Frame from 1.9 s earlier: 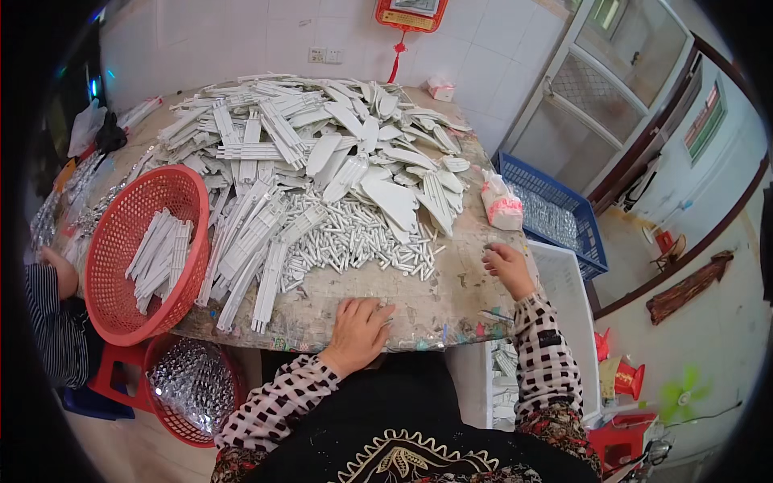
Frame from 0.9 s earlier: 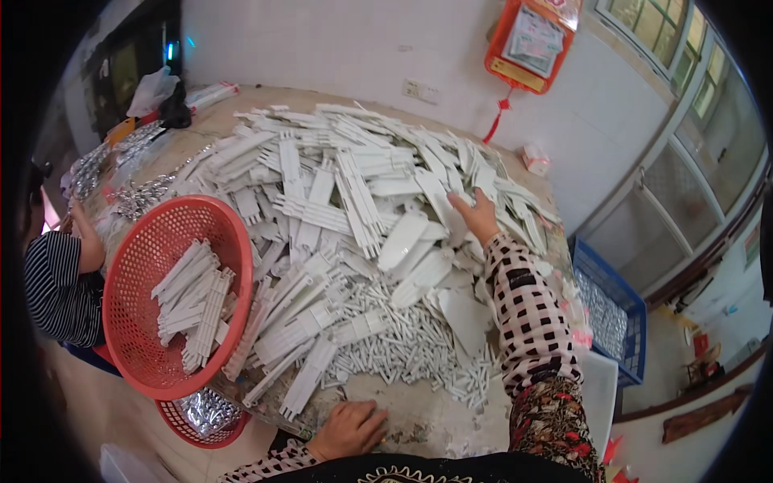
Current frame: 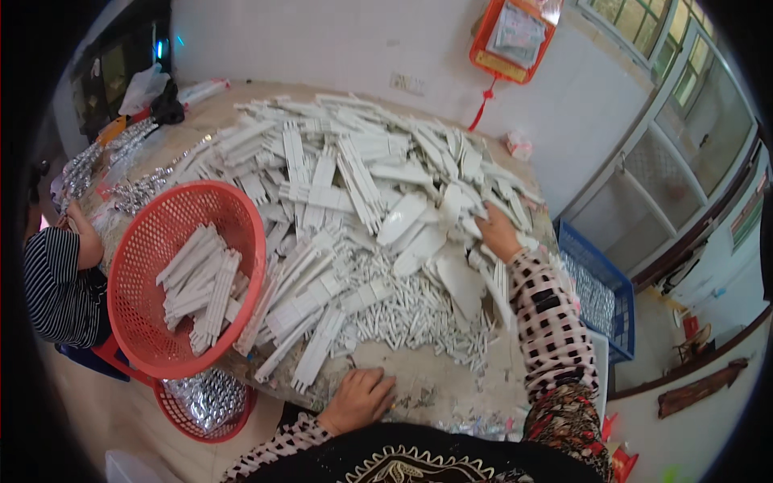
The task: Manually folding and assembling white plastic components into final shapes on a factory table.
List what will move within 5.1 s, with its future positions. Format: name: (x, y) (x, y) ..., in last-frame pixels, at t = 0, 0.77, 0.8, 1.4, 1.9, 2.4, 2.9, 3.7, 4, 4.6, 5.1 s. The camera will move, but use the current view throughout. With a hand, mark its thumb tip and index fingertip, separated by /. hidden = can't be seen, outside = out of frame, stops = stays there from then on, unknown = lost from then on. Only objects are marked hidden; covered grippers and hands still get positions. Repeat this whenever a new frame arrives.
right hand: (477, 218)/(484, 204) (485, 232)/(488, 230) (483, 222)/(485, 222) (469, 151)/(488, 163) (466, 166)/(485, 169) (468, 172)/(489, 169) (486, 209)/(505, 199) (486, 294)/(514, 257) (483, 282)/(499, 250) (476, 171)/(481, 179) (463, 185)/(464, 192)

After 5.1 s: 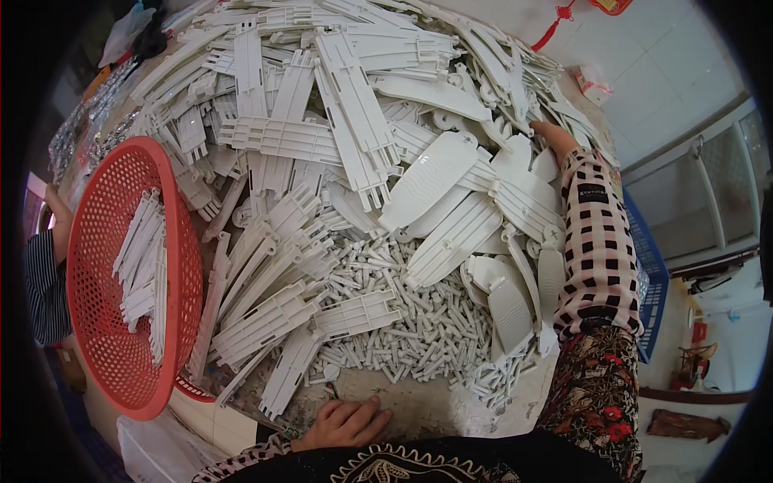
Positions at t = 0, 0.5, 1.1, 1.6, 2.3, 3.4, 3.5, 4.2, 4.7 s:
right hand: (528, 121)/(526, 129) (543, 130)/(557, 111) (611, 177)/(629, 150) (584, 248)/(579, 204) (540, 71)/(535, 77) (516, 64)/(502, 67) (514, 64)/(500, 67) stops

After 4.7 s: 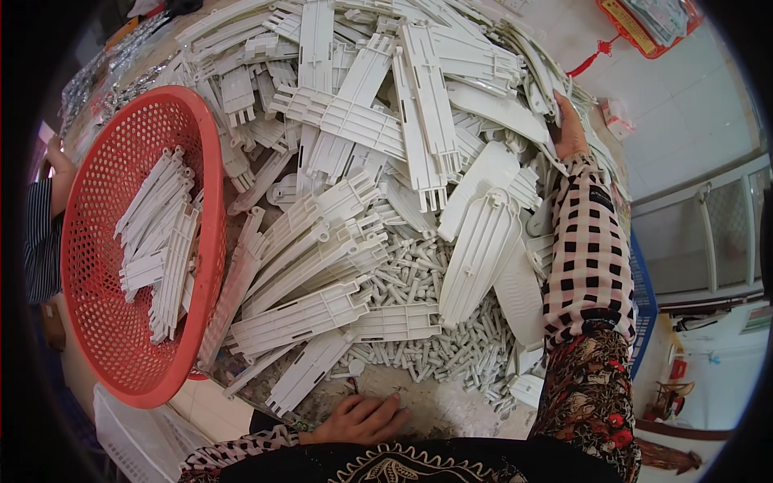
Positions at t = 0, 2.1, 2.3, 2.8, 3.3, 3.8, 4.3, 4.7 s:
left hand: (396, 424)/(405, 411) (393, 413)/(396, 396) (401, 410)/(404, 394) (400, 413)/(400, 401) (396, 414)/(399, 400) (393, 420)/(405, 402) (415, 422)/(433, 410) (431, 405)/(440, 395)
right hand: (555, 91)/(541, 91) (569, 277)/(589, 250) (576, 380)/(598, 360) (505, 416)/(534, 405) (457, 419)/(473, 407) (437, 419)/(440, 405) (447, 419)/(454, 403) (516, 398)/(537, 380)

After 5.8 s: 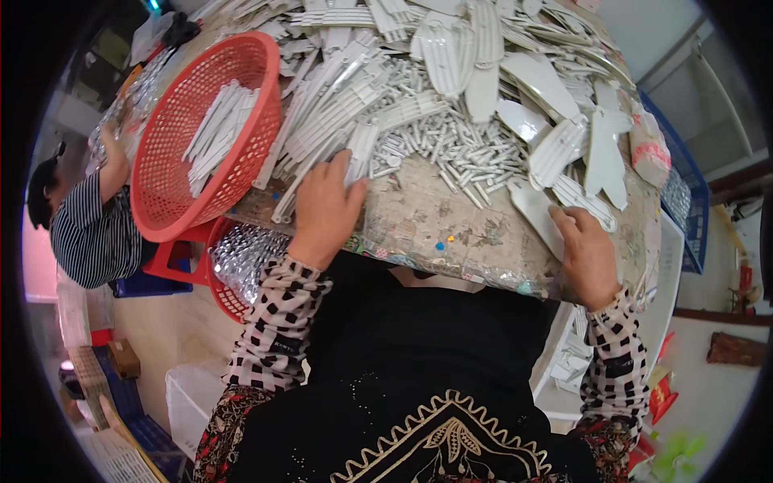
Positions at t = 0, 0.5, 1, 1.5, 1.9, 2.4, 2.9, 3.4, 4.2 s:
white ribbed plastic strip: (356, 159) (362, 217) (406, 231) (439, 247) (457, 251) (451, 254) (467, 258) (449, 264) (435, 230)
white oval plastic piece: (540, 217) (542, 210) (533, 267) (532, 235) (490, 240) (474, 246) (487, 262) (450, 278) (434, 241)
left hand: (361, 184)/(346, 152) (375, 218)/(379, 193) (395, 177)/(445, 191) (439, 192)/(475, 202) (455, 210)/(482, 198) (455, 225)/(474, 201) (474, 277)/(493, 207) (443, 299)/(439, 280) (418, 261)/(409, 242)
right hand: (568, 239)/(558, 213) (573, 233)/(552, 227) (547, 277)/(529, 260) (531, 261)/(545, 229) (478, 279)/(487, 238) (462, 286)/(469, 233) (487, 273)/(491, 245) (477, 260)/(472, 250) (458, 214)/(459, 200)

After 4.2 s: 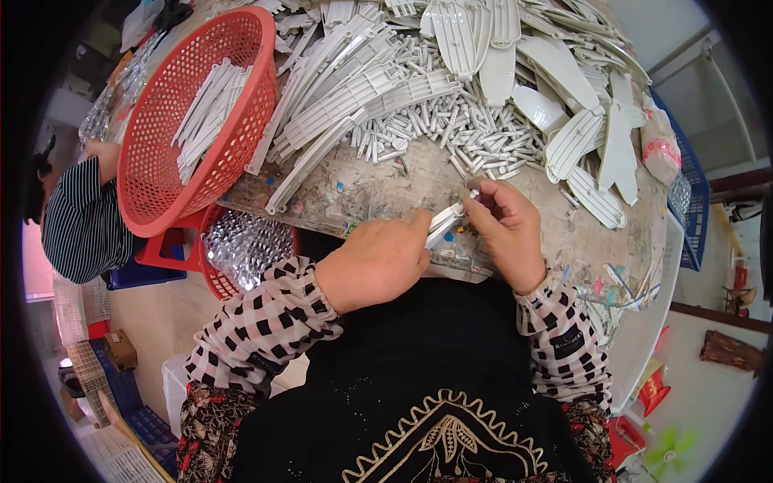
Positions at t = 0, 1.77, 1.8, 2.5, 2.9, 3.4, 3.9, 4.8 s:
white ribbed plastic strip: (442, 220) (609, 281) (624, 282) (640, 281) (640, 308) (650, 335) hidden hidden
white oval plastic piece: (441, 232) (609, 281) (624, 282) (636, 280) (643, 304) (652, 332) hidden hidden
white ribbed plastic strip: (304, 167) (304, 167) (304, 167) (304, 167) (304, 167) (304, 167) (304, 167) (325, 158)
white oval plastic piece: (595, 198) (595, 198) (595, 198) (595, 198) (595, 198) (595, 198) (595, 198) (564, 229)
left hand: (423, 253)/(413, 232) (597, 281)/(589, 266) (594, 287)/(585, 273) (574, 316)/(569, 326) (569, 315)/(566, 325) (567, 322)/(565, 330) (550, 322)/(554, 315) (310, 175)/(307, 153)
right hand: (467, 202)/(468, 188) (591, 320)/(591, 314) (602, 319)/(604, 316) (640, 317)/(645, 315) (636, 351)/(619, 346) (638, 356)/(640, 353) (607, 216)/(616, 201) (567, 248)/(593, 221)

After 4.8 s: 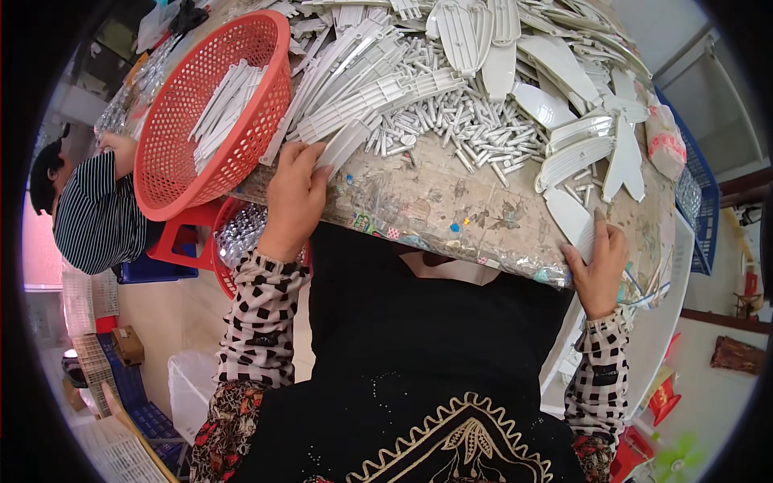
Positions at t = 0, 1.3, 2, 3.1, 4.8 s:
white ribbed plastic strip: (338, 150) (455, 224) (470, 240) (516, 278) (450, 268)
white oval plastic piece: (572, 223) (548, 226) (488, 246) (533, 301) (449, 282)
left hand: (323, 167)/(321, 145) (402, 176)/(439, 142) (470, 231)/(482, 176) (512, 305)/(532, 240) (448, 299)/(444, 278)
right hand: (576, 243)/(602, 215) (530, 250)/(539, 219) (482, 284)/(505, 225) (505, 348)/(539, 281) (481, 275)/(482, 255)

